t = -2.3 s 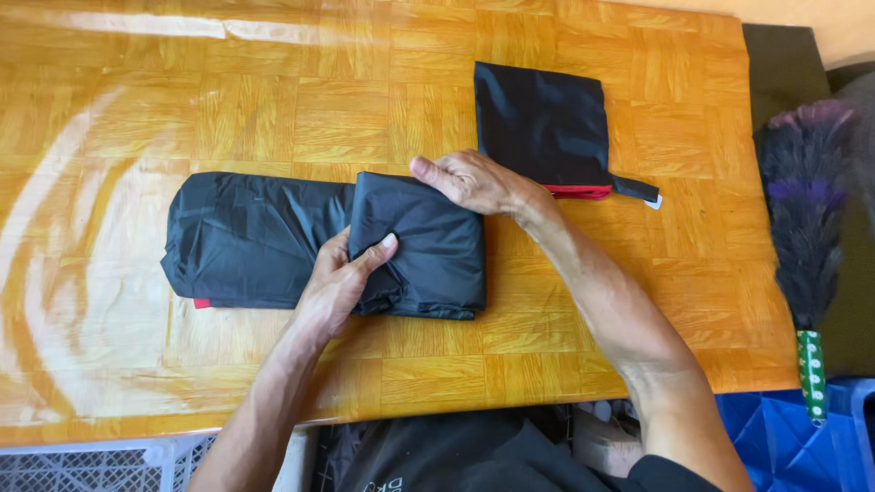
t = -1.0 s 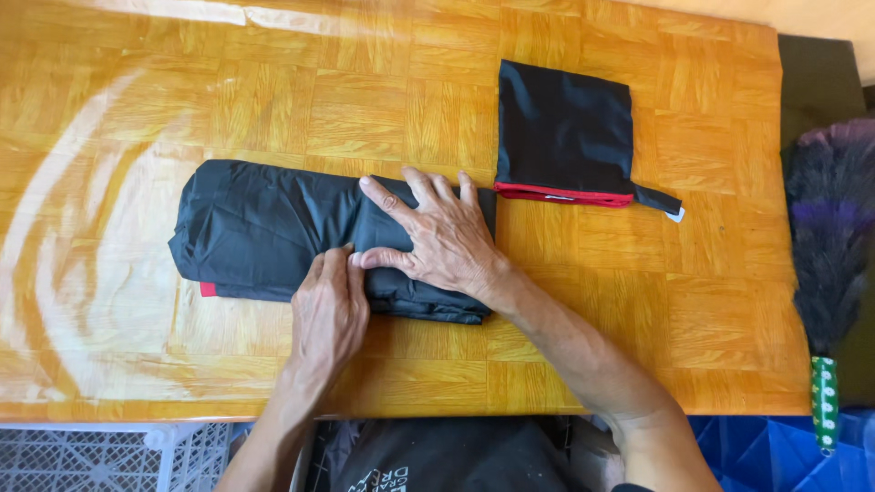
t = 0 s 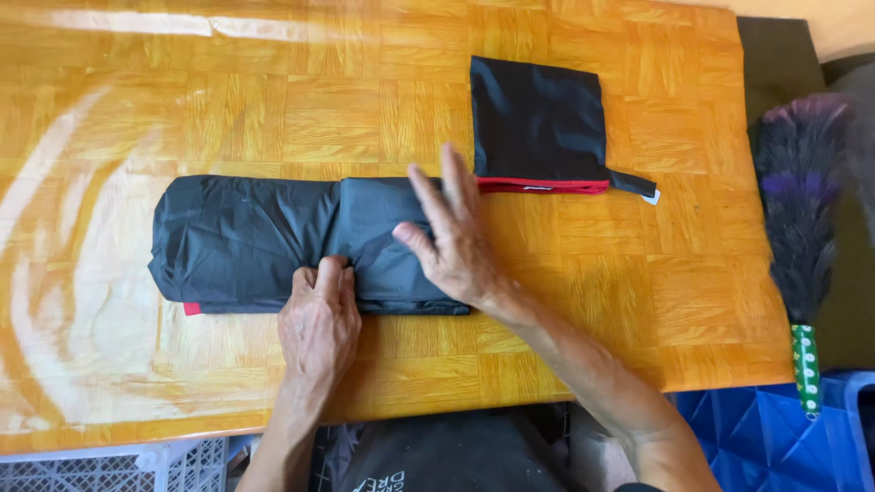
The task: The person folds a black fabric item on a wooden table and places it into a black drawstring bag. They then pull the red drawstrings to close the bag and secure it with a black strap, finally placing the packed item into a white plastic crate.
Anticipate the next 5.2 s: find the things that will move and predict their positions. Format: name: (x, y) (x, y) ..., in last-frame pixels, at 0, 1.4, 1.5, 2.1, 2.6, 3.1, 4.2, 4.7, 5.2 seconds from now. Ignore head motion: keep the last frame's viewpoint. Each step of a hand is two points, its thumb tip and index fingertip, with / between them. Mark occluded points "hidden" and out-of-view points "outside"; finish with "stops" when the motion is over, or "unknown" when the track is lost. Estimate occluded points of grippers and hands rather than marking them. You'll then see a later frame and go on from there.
folded black fabric with red trim: (321, 246) (409, 266) (410, 265) (413, 264) (407, 263) (404, 262) (406, 262) (407, 252) (404, 252)
black pouch with red zipper: (539, 126) (502, 127) (494, 140) (495, 129) stops
left hand: (350, 279)/(345, 273) (433, 315)/(442, 264) (432, 311)/(443, 263) (430, 310)/(439, 262) (423, 316)/(430, 257) (486, 292)/(463, 223) (462, 369)/(457, 245) (471, 349)/(456, 233) (486, 320)/(450, 234)
right hand: (397, 234)/(410, 171) (537, 203)/(534, 182) (542, 211)/(535, 191) (538, 220)/(527, 217) (511, 225)/(514, 214) (529, 206)/(525, 221) (480, 270)/(507, 220) (479, 268)/(510, 219) (468, 277)/(506, 218)

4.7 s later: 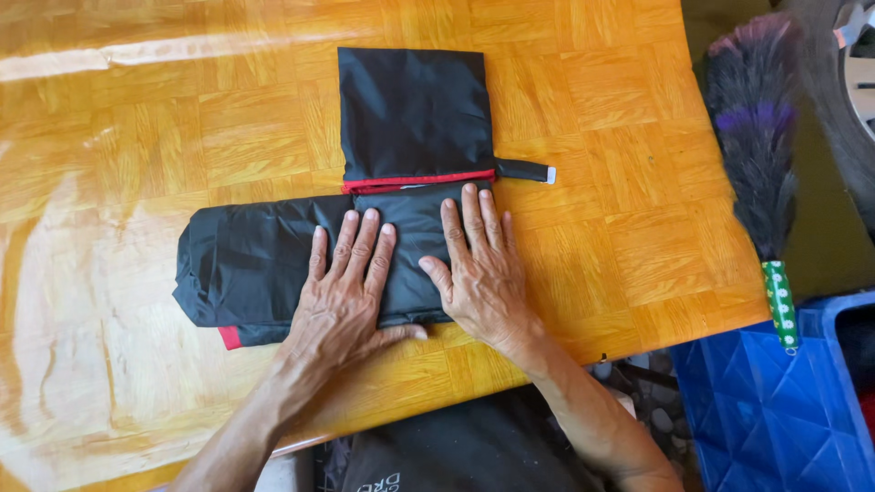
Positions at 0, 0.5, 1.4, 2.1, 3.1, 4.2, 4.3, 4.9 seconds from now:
left hand: (429, 351)/(393, 236) (440, 319)/(390, 237) (437, 336)/(380, 221) (372, 337)/(373, 318) (393, 357)/(377, 332) (394, 334)/(384, 297) (395, 335)/(384, 298) (324, 356)/(253, 362)
right hand: (423, 268)/(446, 212) (415, 278)/(443, 211) (394, 300)/(392, 226) (397, 299)/(396, 224) (405, 293)/(395, 226) (399, 282)/(444, 210) (398, 288)/(424, 205) (383, 305)/(361, 239)

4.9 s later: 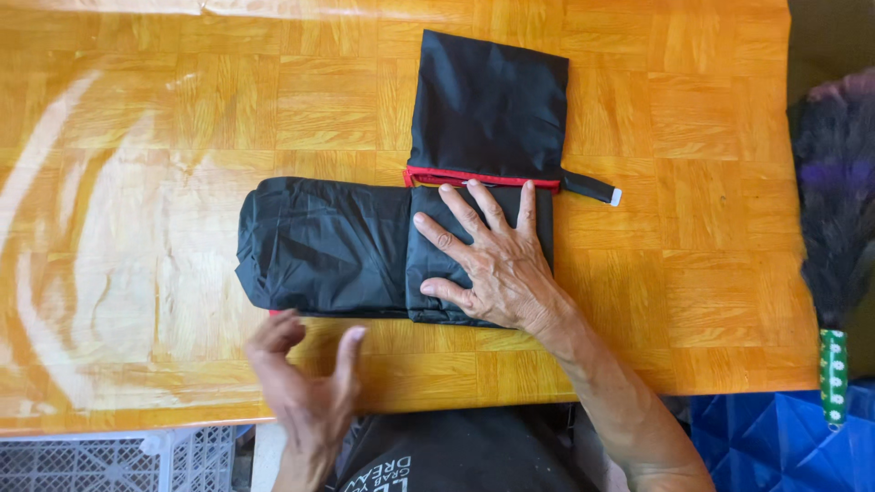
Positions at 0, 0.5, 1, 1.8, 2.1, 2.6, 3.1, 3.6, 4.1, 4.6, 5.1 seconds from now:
folded black fabric with red trim: (399, 251) (398, 254) (454, 251) (437, 255) (422, 251) (437, 260) (498, 268) (496, 265) (474, 264) stops
left hand: (362, 337)/(295, 330) (338, 294)/(250, 267) (440, 297)/(406, 256) (407, 293)/(392, 256) (413, 289)/(389, 263) (397, 297)/(384, 265) (479, 350)/(500, 250) (520, 295)/(533, 230) (493, 292)/(505, 244) (519, 374)/(489, 359) (460, 271)/(411, 235)
right hand: (426, 297)/(418, 228) (425, 297)/(418, 228) (437, 299)/(429, 249) (423, 318)/(421, 174) (419, 316)/(424, 180) (468, 250)/(472, 191) (613, 232)/(551, 186) (628, 222)/(561, 182) (451, 230)/(470, 183) (426, 234)/(454, 193) (423, 209)/(448, 206)

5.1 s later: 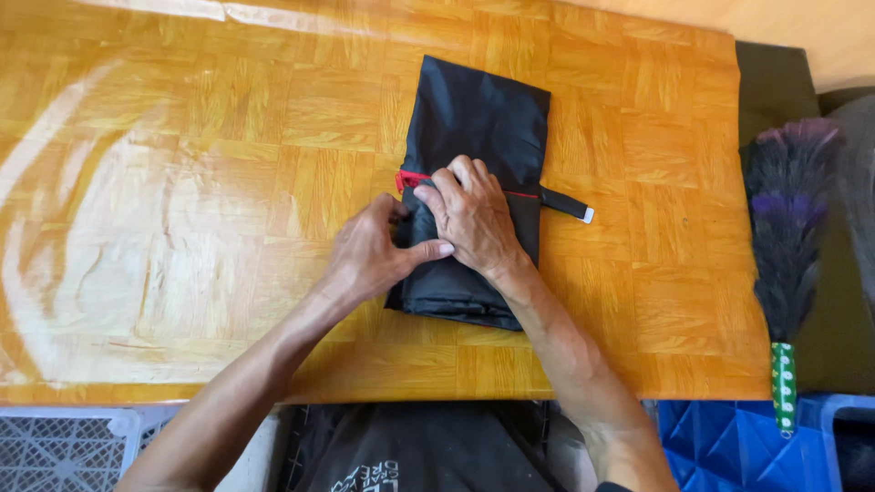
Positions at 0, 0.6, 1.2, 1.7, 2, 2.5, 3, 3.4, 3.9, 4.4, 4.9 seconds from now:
folded black fabric with red trim: (458, 260) (473, 248) (486, 230) (467, 229) (464, 220) (469, 212) (482, 220) (460, 218) (461, 235) (467, 246) (454, 258)
left hand: (449, 258)/(405, 226) (435, 253)/(423, 222) (452, 257)/(419, 222) (445, 273)/(417, 218) (445, 253)/(407, 226) (433, 233)/(410, 218) (447, 239)/(425, 242) (440, 244)/(404, 221) (440, 227)/(415, 190) (448, 210)/(419, 170) (433, 218)/(405, 189)
right hand: (418, 200)/(441, 200) (547, 183)/(549, 169) (514, 280)/(545, 202) (407, 275)/(478, 219) (393, 254)/(444, 225) (396, 229)/(426, 231) (364, 218)/(408, 191) (447, 254)/(532, 143) (489, 213)/(502, 204) (482, 234)/(555, 195) (465, 251)/(514, 206)

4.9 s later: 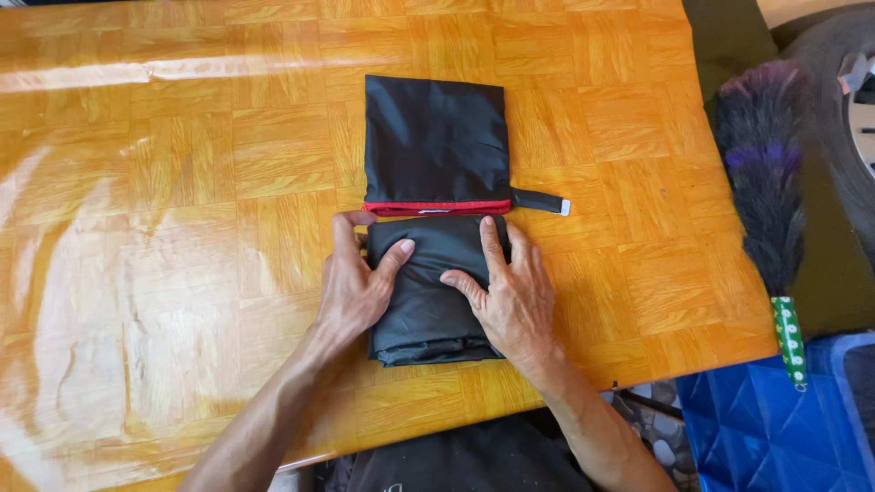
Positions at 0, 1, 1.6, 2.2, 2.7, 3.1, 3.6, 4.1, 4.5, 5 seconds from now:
folded black fabric with red trim: (435, 290) (435, 260) (427, 242) (459, 276) (452, 273) (455, 274) (454, 272) (450, 275) (455, 264) (449, 263)
left hand: (405, 253)/(371, 227) (389, 233)/(382, 244) (418, 283)/(368, 292) (445, 322)/(404, 249) (457, 303)/(398, 246) (480, 288)/(442, 210) (499, 316)/(456, 222) (439, 250)/(355, 193) (430, 220)/(410, 209) (465, 281)/(440, 219)
right hand: (444, 281)/(485, 225) (392, 273)/(413, 212) (391, 359)/(429, 291) (497, 316)/(522, 259) (531, 247)/(517, 239) (489, 218)/(506, 227) (483, 211)/(498, 226) (488, 236)/(506, 237) (490, 216)/(506, 224) (472, 208)/(502, 224)

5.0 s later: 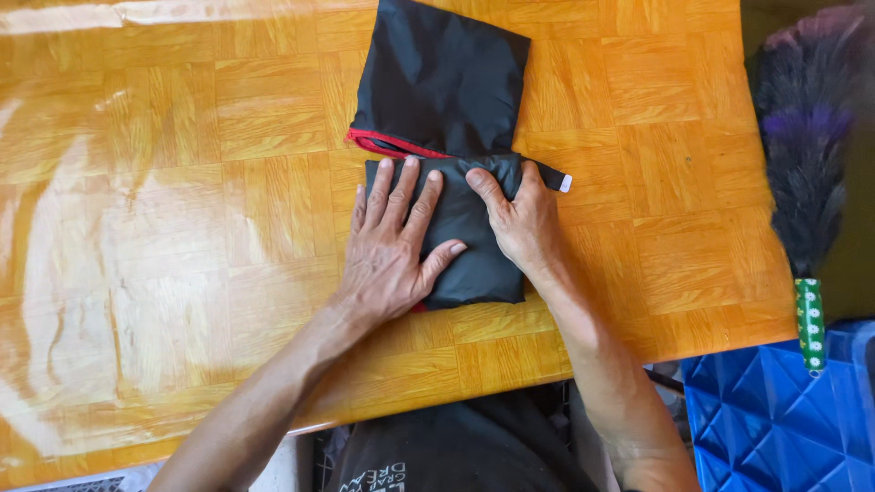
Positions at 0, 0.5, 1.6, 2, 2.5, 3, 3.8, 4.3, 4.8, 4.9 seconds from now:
folded black fabric with red trim: (448, 232) (448, 232) (472, 208) (496, 234) (483, 259) (476, 243) (462, 172) (451, 142) (446, 240) (441, 242)
black pouch with red zipper: (442, 81) (442, 81) (442, 81) (468, 90) (405, 107) (380, 122) (348, 62) (361, 27) (283, 135) (276, 136)
left hand: (464, 252)/(440, 183) (416, 170)/(411, 138) (477, 239)/(422, 163) (414, 178)/(413, 143) (394, 180)/(392, 182) (371, 175)/(380, 183) (398, 203)/(383, 197) (415, 155)/(407, 137) (372, 219)/(383, 218) (370, 218)/(379, 214)
right hand: (476, 172)/(508, 190) (470, 196)/(500, 195) (581, 182)/(546, 186) (519, 195)/(532, 191) (509, 214)/(511, 199) (504, 209)/(499, 188) (447, 157)/(474, 96) (439, 182)/(444, 107) (421, 228)/(412, 149) (420, 227)/(401, 138)

